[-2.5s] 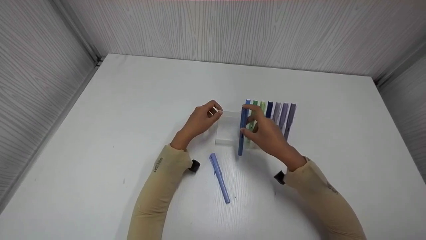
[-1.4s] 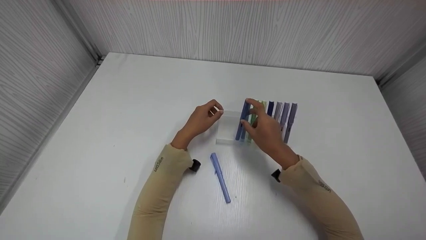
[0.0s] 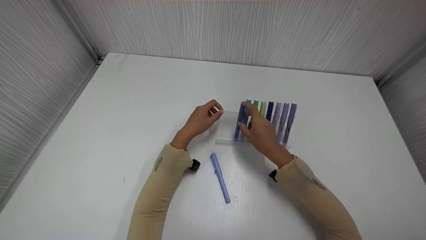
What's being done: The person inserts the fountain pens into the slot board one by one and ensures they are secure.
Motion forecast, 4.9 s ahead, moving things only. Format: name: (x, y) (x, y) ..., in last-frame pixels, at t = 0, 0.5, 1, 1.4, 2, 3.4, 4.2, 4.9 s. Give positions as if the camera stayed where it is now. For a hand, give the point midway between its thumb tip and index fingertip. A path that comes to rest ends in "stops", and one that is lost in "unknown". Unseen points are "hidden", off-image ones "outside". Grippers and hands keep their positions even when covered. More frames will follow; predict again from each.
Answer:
right hand: (238, 110) (238, 107) (237, 108) (234, 114) (225, 128) (210, 161) (210, 163) (215, 156)

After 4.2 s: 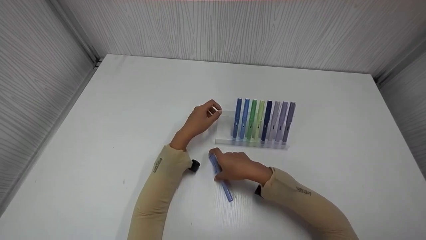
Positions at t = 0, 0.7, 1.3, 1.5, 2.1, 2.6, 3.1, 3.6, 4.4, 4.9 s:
light periwinkle blue fountain pen: (221, 177) (225, 172) (227, 157) (229, 145) (233, 128) (234, 122) (234, 121) (234, 120) stops
right hand: (210, 163) (214, 156) (218, 140) (222, 128) (230, 115) (232, 110) stops

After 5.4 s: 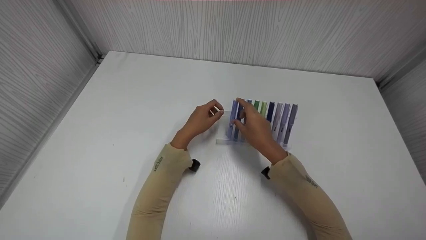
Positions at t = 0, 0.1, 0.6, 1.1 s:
right hand: (232, 107) (233, 106) (240, 102) (251, 99)

